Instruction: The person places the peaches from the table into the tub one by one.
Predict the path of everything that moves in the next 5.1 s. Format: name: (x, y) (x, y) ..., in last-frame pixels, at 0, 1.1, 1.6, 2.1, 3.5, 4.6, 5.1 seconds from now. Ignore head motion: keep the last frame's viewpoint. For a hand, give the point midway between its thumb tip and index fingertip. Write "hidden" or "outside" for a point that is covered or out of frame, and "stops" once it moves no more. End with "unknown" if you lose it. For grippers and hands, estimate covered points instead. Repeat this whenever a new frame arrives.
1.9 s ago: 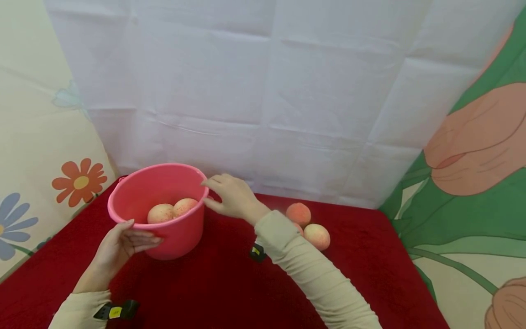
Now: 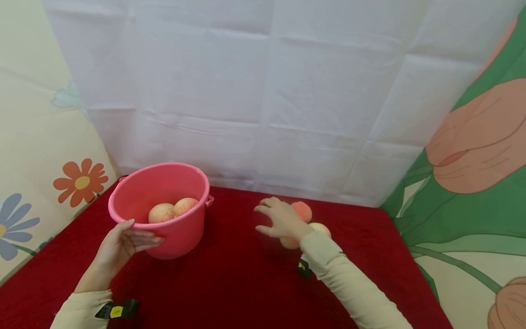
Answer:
pink and yellow peach: (290, 240) (290, 240) (289, 236) (288, 236) (289, 235) (291, 226) (289, 224)
right hand: (257, 220) (277, 235) (281, 241) (283, 243) (283, 240) (284, 229) (283, 227)

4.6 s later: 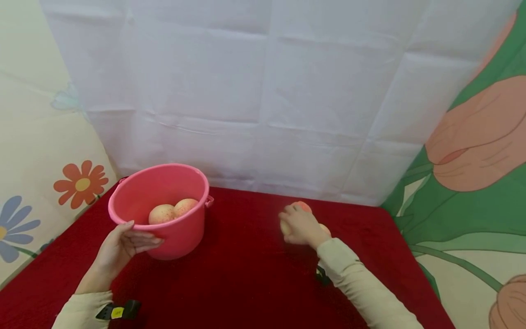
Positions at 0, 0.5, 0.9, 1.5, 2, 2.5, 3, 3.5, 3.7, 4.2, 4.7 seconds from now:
pink and yellow peach: (290, 227) (289, 224) (287, 222) (284, 221) (282, 217) (280, 213) (278, 210) (276, 206) (275, 205) (272, 202) (267, 198)
right hand: (284, 229) (283, 227) (281, 223) (279, 223) (276, 219) (276, 216) (273, 213) (270, 209) (270, 208) (265, 205) (261, 201)

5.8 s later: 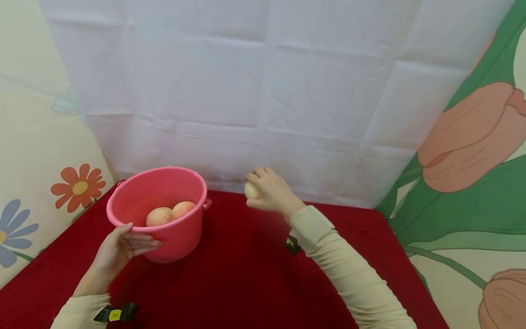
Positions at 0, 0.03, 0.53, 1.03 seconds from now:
pink and yellow peach: (254, 190) (254, 190) (248, 186) (235, 184)
right hand: (249, 192) (248, 191) (241, 187) (230, 185)

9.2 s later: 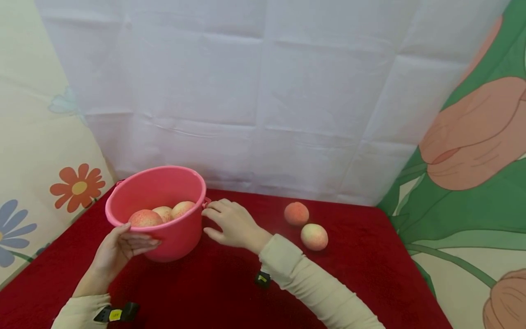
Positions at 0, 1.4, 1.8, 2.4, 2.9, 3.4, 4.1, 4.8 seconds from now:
right hand: (203, 224) (236, 225) (247, 224) (263, 227) (277, 231) (292, 234) (300, 239) (302, 241)

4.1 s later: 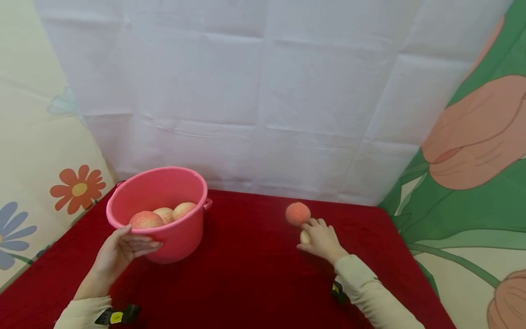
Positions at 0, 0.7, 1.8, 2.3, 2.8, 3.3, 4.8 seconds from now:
pale yellow blushed peach: (311, 238) (310, 238) (312, 233) (312, 229) (311, 225) (311, 220) (313, 211)
right hand: (302, 240) (304, 241) (307, 235) (307, 231) (305, 226) (306, 222) (309, 212)

